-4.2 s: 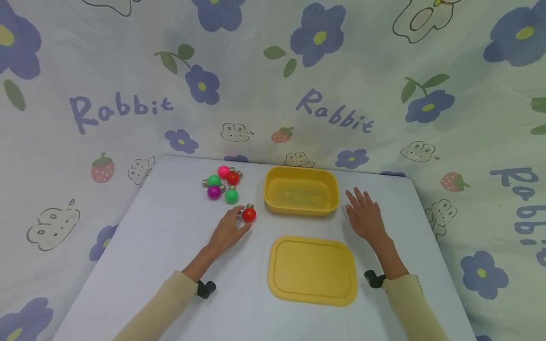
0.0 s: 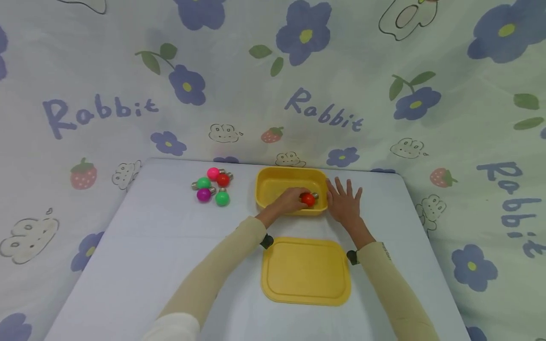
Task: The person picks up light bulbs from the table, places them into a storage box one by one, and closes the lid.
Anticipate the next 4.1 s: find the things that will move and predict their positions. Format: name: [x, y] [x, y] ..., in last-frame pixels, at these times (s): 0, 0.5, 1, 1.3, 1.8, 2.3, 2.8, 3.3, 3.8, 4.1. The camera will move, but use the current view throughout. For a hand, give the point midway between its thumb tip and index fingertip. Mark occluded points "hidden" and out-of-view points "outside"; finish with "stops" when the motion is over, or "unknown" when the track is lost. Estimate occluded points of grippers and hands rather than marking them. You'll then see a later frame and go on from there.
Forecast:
left hand: [301, 199] [300, 199] [300, 199] [299, 199] [299, 198] [295, 191] [257, 181] [210, 184] [192, 192] [191, 193]

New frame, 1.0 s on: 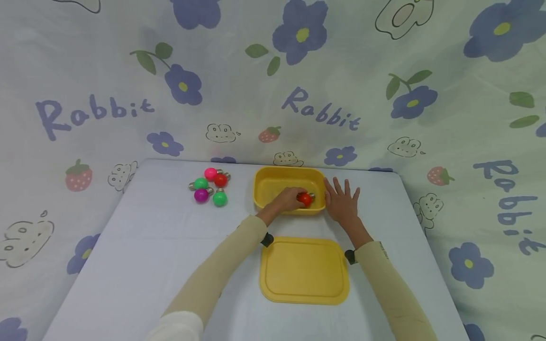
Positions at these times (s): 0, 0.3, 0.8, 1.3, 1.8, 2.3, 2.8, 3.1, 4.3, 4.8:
left hand: [297, 199] [297, 199] [297, 198] [292, 191] [255, 181] [207, 185] [189, 192] [189, 193] [188, 194] [196, 187]

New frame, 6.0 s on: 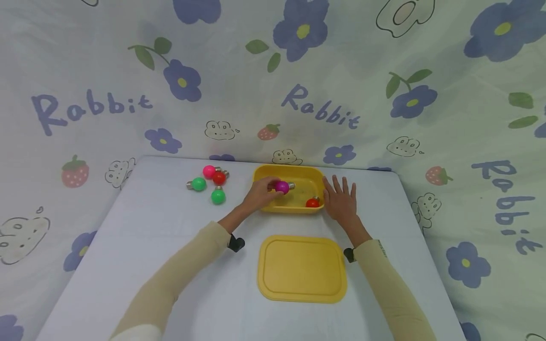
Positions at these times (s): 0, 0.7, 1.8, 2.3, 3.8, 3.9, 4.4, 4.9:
purple light bulb: [282, 188] [297, 192] [298, 195] stops
left hand: [273, 187] [288, 193] [290, 194] [281, 186] [179, 184] [178, 185] [179, 185] [180, 190]

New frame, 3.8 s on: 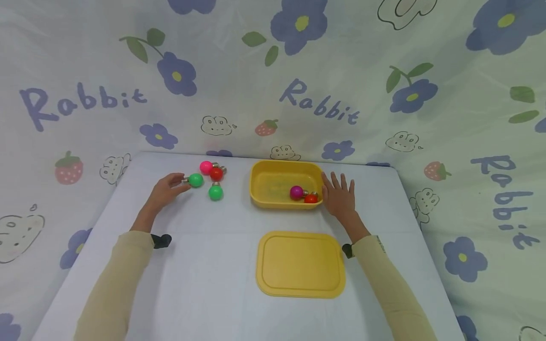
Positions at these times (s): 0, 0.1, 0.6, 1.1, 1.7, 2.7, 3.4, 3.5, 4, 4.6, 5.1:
green light bulb: [195, 180] [195, 180] [195, 180] [196, 185] [193, 186] [237, 171] [274, 174] [276, 175] [288, 175] [295, 178] [295, 180]
left hand: [176, 181] [174, 182] [176, 182] [176, 187] [174, 189] [219, 174] [258, 175] [260, 176] [274, 175] [281, 180] [283, 182]

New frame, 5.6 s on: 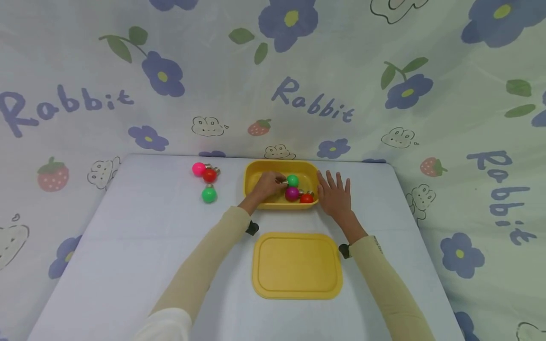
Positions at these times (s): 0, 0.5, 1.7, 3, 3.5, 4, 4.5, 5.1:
green light bulb: [209, 194] [209, 194] [209, 194] [209, 195] [214, 194] [238, 185] [262, 182] [274, 180]
left hand: [278, 183] [275, 179] [202, 185] [198, 195] [203, 196] [228, 186] [253, 181] [266, 179]

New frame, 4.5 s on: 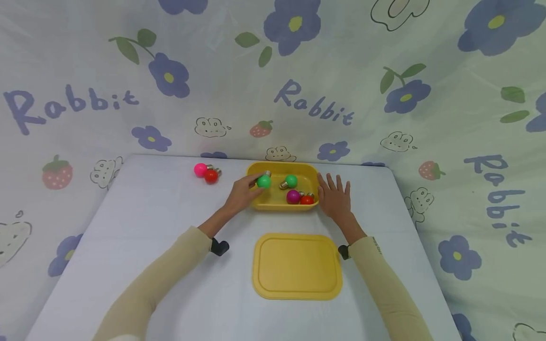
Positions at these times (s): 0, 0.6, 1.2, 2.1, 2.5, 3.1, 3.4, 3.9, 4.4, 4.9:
green light bulb: [264, 182] [275, 180] [278, 182] [278, 187] [267, 177] stops
left hand: [255, 181] [267, 180] [270, 182] [267, 183] [235, 166] [187, 163] [186, 164] [187, 167] [187, 167] [184, 164]

